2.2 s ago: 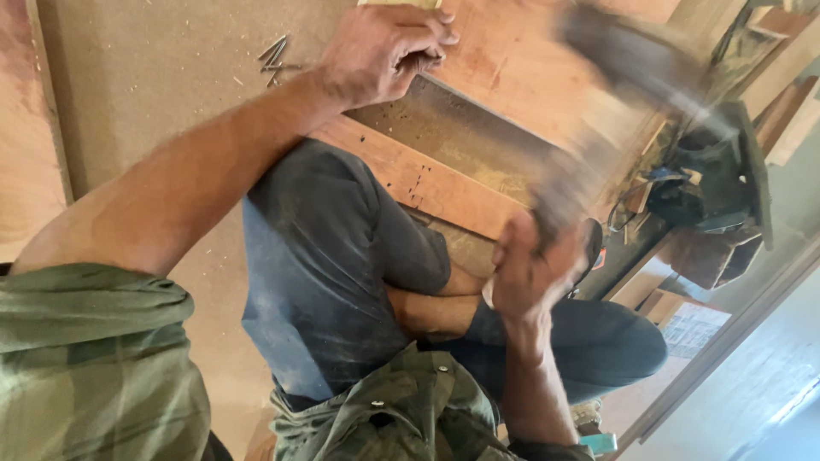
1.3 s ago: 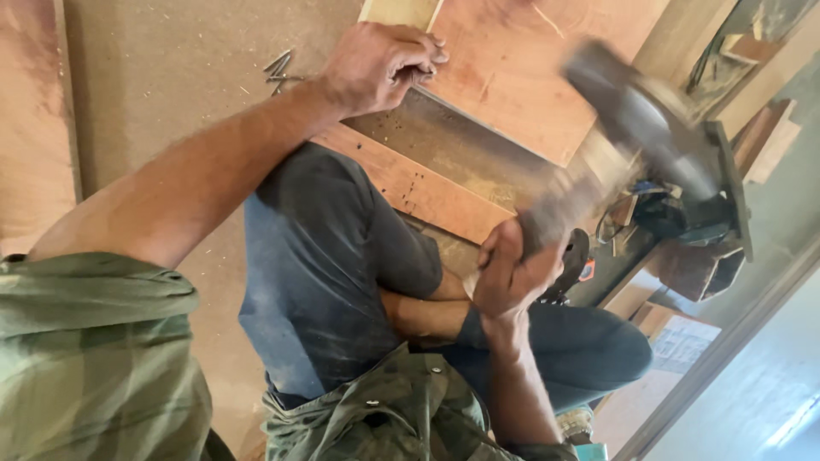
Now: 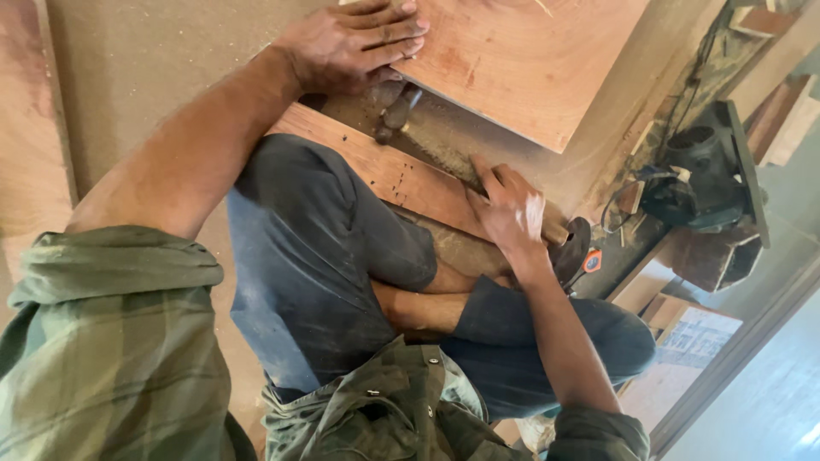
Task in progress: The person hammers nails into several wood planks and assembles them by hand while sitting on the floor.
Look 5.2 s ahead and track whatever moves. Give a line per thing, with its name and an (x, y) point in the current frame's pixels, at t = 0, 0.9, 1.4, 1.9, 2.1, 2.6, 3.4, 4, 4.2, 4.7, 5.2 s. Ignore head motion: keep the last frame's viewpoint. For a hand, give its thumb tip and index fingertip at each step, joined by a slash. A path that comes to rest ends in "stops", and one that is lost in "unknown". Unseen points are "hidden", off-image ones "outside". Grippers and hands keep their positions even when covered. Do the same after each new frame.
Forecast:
ball-peen hammer with wooden handle: (451, 160) (439, 172) (451, 147) (444, 158) (471, 170) (530, 166) (617, 136) (651, 330) (465, 136) (475, 146) (509, 144)
left hand: (399, 70)/(417, 43) (407, 55)/(425, 25) (407, 54)/(429, 21) (411, 65)/(432, 25) (411, 63)/(433, 21) (406, 61)/(438, 20) (407, 63)/(439, 25) (411, 63)/(443, 25) (413, 62)/(447, 24) (405, 60)/(444, 24) outside
right hand: (471, 187)/(478, 155) (465, 192)/(471, 157) (467, 178)/(478, 149) (452, 188)/(469, 160) (474, 204)/(477, 194) (519, 205)/(511, 206) (557, 216)/(555, 196) (530, 218)/(526, 199) (458, 179)/(477, 175) (456, 171)/(474, 171) (490, 199)/(501, 196)

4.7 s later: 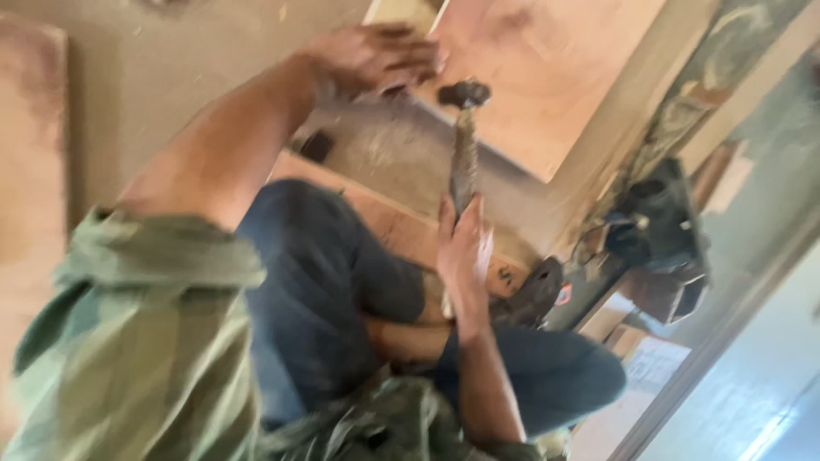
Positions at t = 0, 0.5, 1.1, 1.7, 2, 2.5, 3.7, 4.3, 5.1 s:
ball-peen hammer with wooden handle: (463, 173) (499, 174) (630, 295) (558, 240) (436, 182) (458, 199) (453, 285) (455, 272) (479, 258)
left hand: (399, 91)/(437, 62) outside (411, 9)/outside (413, 13)/outside (399, 17)/outside (263, 66)/(244, 56) (398, 63)/(389, 63) (415, 51)/(421, 44) (414, 46)/(410, 37)
right hand: (446, 196)/(461, 196) (483, 225)/(491, 221) (489, 239)/(511, 226) (451, 207)/(479, 188) (431, 220)/(460, 207) (443, 228)/(466, 217) (446, 292)/(440, 296) (449, 283)/(441, 290) (469, 281)/(464, 286)

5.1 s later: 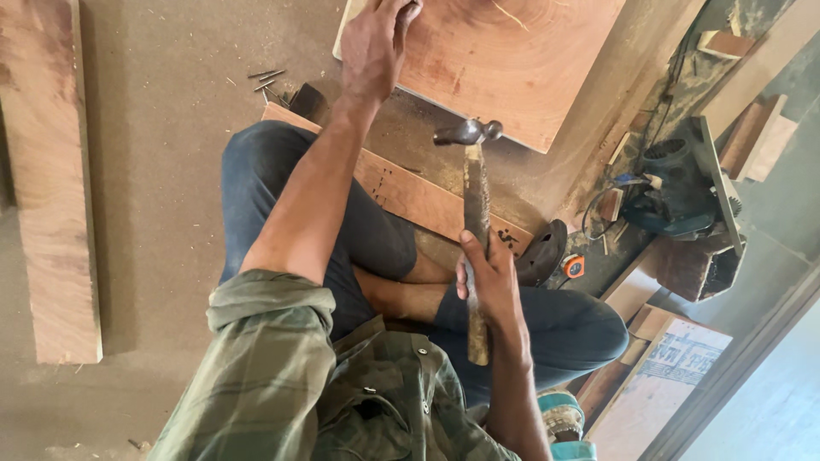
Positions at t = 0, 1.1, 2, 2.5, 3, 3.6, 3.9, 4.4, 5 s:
ball-peen hammer with wooden handle: (475, 211) (677, 202) (550, 87) (606, 139) (616, 187) (588, 171) (482, 128) (474, 203) (560, 250)
left hand: (411, 8)/(408, 1) outside (377, 7)/outside outside outside outside (364, 8)/outside (370, 11)/(371, 1) (508, 111)/(510, 109)
right hand: (465, 234)/(462, 243) (583, 184)/(580, 164) (499, 152)/(520, 154) (503, 150)/(532, 122) (586, 185)/(561, 152) (472, 156)/(489, 141) (460, 162)/(481, 165) (456, 224)/(456, 229) (551, 266)/(537, 264)

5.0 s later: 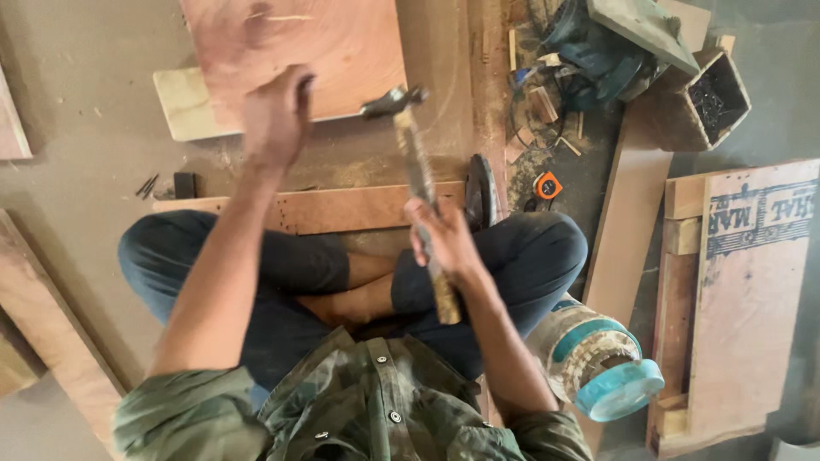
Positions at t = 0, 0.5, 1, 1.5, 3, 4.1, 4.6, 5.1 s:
ball-peen hammer with wooden handle: (420, 179) (588, 65) (484, 81) (649, 84) (538, 53) (489, 69) (473, 98) (468, 110)
left hand: (303, 77)/(304, 75) (403, 51)/(407, 44) (395, 56)/(397, 54) (388, 64)/(390, 39) (371, 83)/(362, 50) (365, 84)/(361, 54) (357, 68)/(348, 36) (160, 185)/(158, 183)
right hand: (415, 199)/(410, 204) (569, 100)/(569, 93) (493, 118)/(513, 87) (537, 101)/(554, 80) (493, 114)/(510, 97) (479, 126)/(499, 102) (479, 129)/(502, 111) (470, 139)/(496, 119)

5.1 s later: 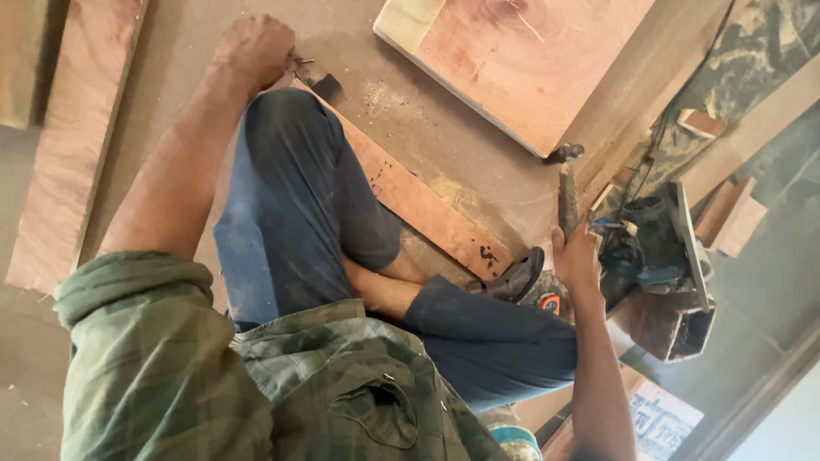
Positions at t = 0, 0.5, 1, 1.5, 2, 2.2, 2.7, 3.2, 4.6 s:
ball-peen hammer with wooden handle: (566, 205) (596, 193) (557, 184) (557, 141) (720, 318) (536, 135) (553, 108) (584, 109) (556, 206)
left hand: (282, 54)/(279, 51) (382, 33)/(376, 19) (486, 53)/(486, 49) (480, 57)/(481, 57) (450, 47)/(458, 36) (458, 43)/(459, 35) (455, 39)/(460, 22) (441, 47)/(456, 29) (485, 73)/(489, 68)
right hand: (554, 227)/(579, 227) (583, 218)/(585, 232) (530, 213)/(528, 203) (517, 172)/(537, 171) (548, 198)/(570, 179) (516, 177)/(541, 178) (527, 163)/(543, 158) (546, 179)/(557, 163) (534, 219)/(522, 232)

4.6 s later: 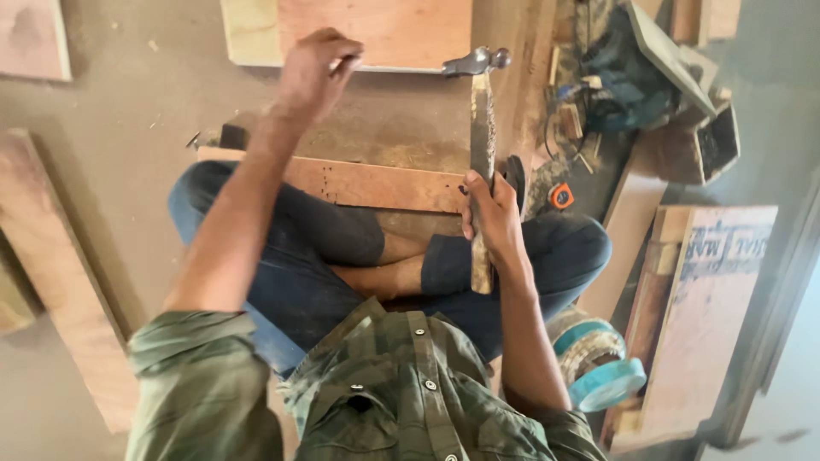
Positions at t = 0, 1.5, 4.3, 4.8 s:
ball-peen hammer with wooden handle: (482, 147) (620, 163) (541, 99) (442, 96)
left hand: (358, 57)/(359, 50) (371, 35)/(381, 30) unknown
right hand: (468, 172)/(467, 187) (509, 166)/(511, 156) (466, 152)/(479, 141) (432, 146)/(448, 146)

